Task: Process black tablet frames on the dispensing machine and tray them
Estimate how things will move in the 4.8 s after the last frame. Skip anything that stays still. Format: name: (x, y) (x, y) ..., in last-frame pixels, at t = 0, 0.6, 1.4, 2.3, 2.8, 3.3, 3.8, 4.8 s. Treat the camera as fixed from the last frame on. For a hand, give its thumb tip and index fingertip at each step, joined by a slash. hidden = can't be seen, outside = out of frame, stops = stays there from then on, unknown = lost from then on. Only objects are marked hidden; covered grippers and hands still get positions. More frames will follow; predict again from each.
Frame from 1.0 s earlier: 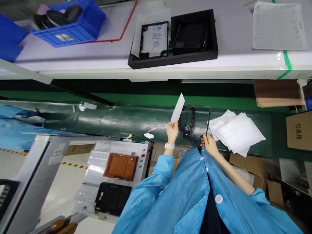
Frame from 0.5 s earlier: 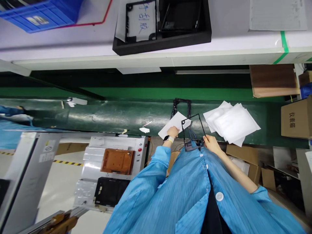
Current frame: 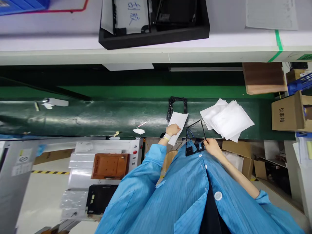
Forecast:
black tablet frame: (195, 138) (199, 130) (194, 116) (192, 117) (185, 118) (155, 122) hidden hidden
white foam sleeve: (177, 126) (180, 127) (180, 121) (179, 117) (179, 116) (150, 121) (151, 122) (114, 108)
white foam sleeves, small bunch: (234, 120) (234, 120) (234, 120) (234, 120) (234, 120) (234, 120) (233, 121) (223, 106)
left hand: (182, 130)/(178, 131) (183, 126)/(179, 128) (185, 122)/(182, 125) (186, 116)/(181, 122) (176, 114)/(175, 122) (145, 120)/(144, 125) (160, 122)/(157, 123) (176, 126)/(176, 128)
right hand: (205, 141)/(204, 146) (208, 133)/(208, 139) (203, 121)/(202, 129) (193, 128)/(194, 134) (190, 124)/(187, 125) (228, 131)/(233, 132) (232, 133)/(235, 135) (207, 107)/(204, 111)

